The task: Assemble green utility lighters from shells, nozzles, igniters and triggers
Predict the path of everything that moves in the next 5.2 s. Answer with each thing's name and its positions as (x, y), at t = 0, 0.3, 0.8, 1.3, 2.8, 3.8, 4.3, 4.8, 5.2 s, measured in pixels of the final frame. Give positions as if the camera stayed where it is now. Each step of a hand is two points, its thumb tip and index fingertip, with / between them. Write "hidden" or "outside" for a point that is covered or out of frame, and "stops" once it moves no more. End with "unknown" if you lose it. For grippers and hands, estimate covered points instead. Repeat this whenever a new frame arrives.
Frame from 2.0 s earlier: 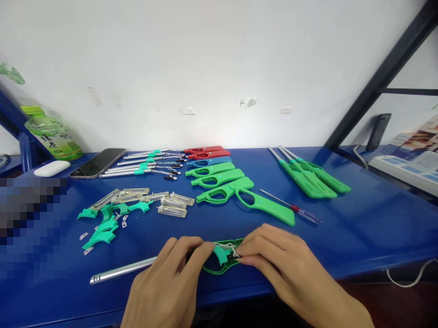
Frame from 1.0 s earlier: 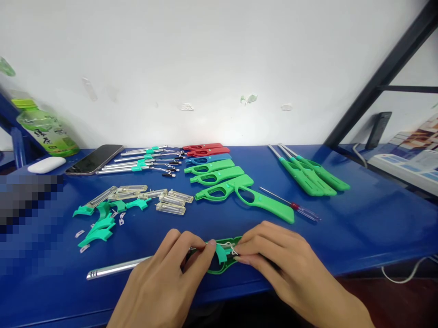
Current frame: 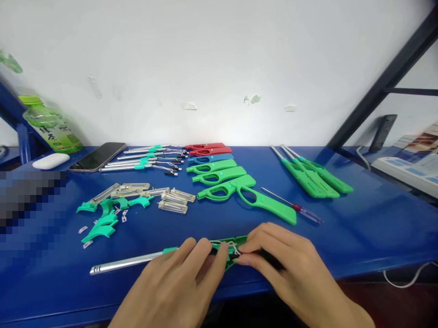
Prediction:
open green lighter shell with metal nozzle and teal trigger: (214, 250) (213, 250) (212, 249) (214, 249) (214, 252) (215, 251) (218, 251) (203, 254) (202, 255)
left hand: (200, 266)/(226, 244) (205, 267)/(224, 253) (196, 268)/(222, 251) (201, 273)/(225, 248) (209, 261)/(225, 250) (200, 251)/(210, 251) (207, 244)/(214, 252) (165, 260)/(181, 250) (145, 260)/(180, 258)
right hand: (240, 253)/(243, 257) (238, 253)/(241, 261) (242, 264)/(239, 266) (239, 254)/(237, 259) (232, 253)/(240, 260) (238, 257)/(232, 234) (234, 257)/(227, 236) (235, 258)/(230, 236) (236, 258)/(231, 239)

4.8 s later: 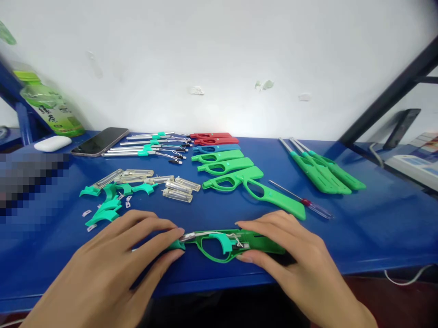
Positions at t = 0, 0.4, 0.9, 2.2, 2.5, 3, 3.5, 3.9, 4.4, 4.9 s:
clear plastic fuel tank: (177, 195) (177, 195) (177, 195) (177, 195) (177, 195) (177, 195) (177, 195) (177, 195) (171, 197) (215, 176)
left hand: (170, 246)/(186, 238) (150, 246)/(185, 246) (154, 241)/(192, 239) (177, 249)/(213, 231) (181, 249)/(214, 232) (184, 248)/(214, 230) (119, 200)/(126, 194) (124, 201)/(129, 201) (127, 197)/(132, 202) (183, 162)/(186, 165)
right hand: (242, 248)/(237, 226) (242, 248)/(238, 229) (242, 249)/(237, 232) (257, 246)/(219, 235) (249, 248)/(224, 232) (245, 246)/(234, 230) (252, 243)/(248, 233) (204, 216)/(195, 214) (167, 199)/(173, 193) (210, 165)/(193, 166)

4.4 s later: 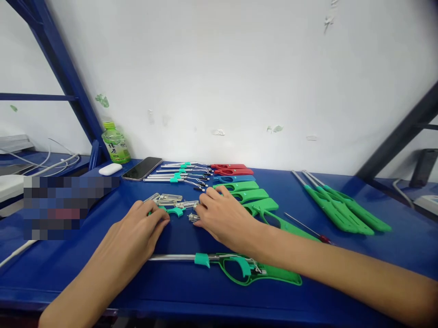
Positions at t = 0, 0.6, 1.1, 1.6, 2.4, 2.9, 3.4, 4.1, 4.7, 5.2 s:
clear plastic fuel tank: (198, 220) (241, 206) (248, 199) (245, 194) (245, 200) stops
small white plastic valve lever: hidden (224, 192) hidden hidden hidden hidden (224, 179) (235, 190) (237, 194) (240, 195)
left hand: (167, 217)/(167, 222) (221, 195)/(221, 197) (227, 226)/(230, 223) unknown
right hand: (195, 222)/(200, 217) (239, 198)/(223, 197) (244, 190)/(236, 188) (243, 191)/(238, 188) (242, 199)/(237, 194) (244, 200)/(242, 197) (237, 208)/(237, 206) (240, 209)/(238, 205) stops

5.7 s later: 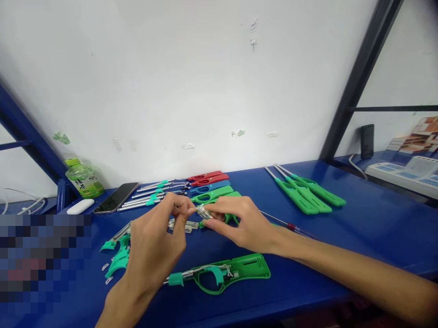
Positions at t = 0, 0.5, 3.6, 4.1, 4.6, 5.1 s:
open green lighter shell with metal nozzle and teal trigger: (204, 275) (204, 275) hidden (210, 282) (211, 281) (212, 279)
clear plastic fuel tank: (209, 215) (208, 220) hidden (249, 274) (238, 266) (238, 268)
small white plastic valve lever: (198, 210) (199, 214) hidden (242, 280) (233, 271) (233, 272)
left hand: (184, 206)/(183, 217) (179, 213)/(188, 225) unknown

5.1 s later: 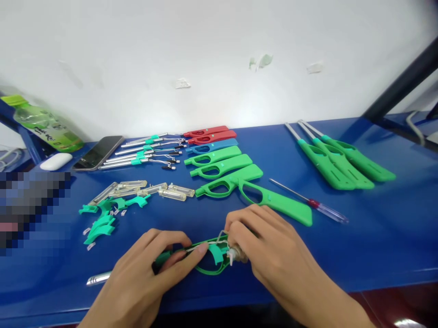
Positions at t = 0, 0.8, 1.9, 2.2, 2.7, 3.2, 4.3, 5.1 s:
open green lighter shell with metal nozzle and teal trigger: (205, 254) (204, 255) (209, 264) (213, 265) (212, 263) (213, 266) stops
clear plastic fuel tank: (239, 253) (256, 259) (255, 254) (263, 249) (251, 231) (245, 240) (242, 249) (242, 247)
small white plastic valve lever: (231, 257) (251, 268) (247, 256) (254, 250) (236, 228) (230, 241) (229, 249) (230, 249)
left hand: (170, 253)/(208, 246) (162, 260)/(205, 246) (208, 252)/(221, 241) (213, 239)/(226, 241) (210, 247)/(227, 239) (213, 245)/(224, 242) (212, 254)/(226, 245) (210, 250)/(226, 248)
right hand: (243, 233)/(235, 252) (249, 238)/(246, 264) (256, 238)/(240, 259) (251, 235)/(249, 252) (251, 232)/(234, 218) (244, 242)/(233, 237) (244, 251)/(230, 245) (250, 246)/(237, 251)

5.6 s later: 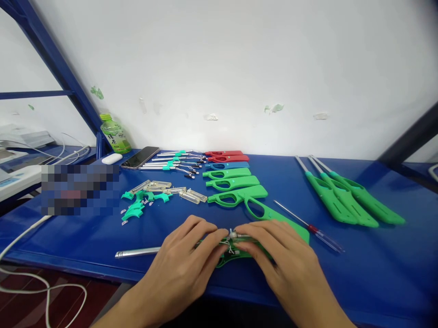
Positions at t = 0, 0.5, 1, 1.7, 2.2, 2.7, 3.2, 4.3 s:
small white plastic valve lever: (232, 235) (232, 236) (234, 240) (236, 241) stops
left hand: (222, 242)/(230, 236) (221, 244)/(230, 234) (226, 261)/(229, 238) (210, 256)/(226, 238) (207, 257)/(227, 239) (200, 255)/(231, 242) (196, 257)/(232, 246) (206, 254)/(227, 236)
right hand: (243, 240)/(236, 234) (244, 237)/(239, 233) (247, 242)/(239, 234) (247, 242)/(239, 239) (248, 241)/(238, 239) (251, 241)/(237, 238) (251, 243)/(237, 237) (256, 238)/(252, 239)

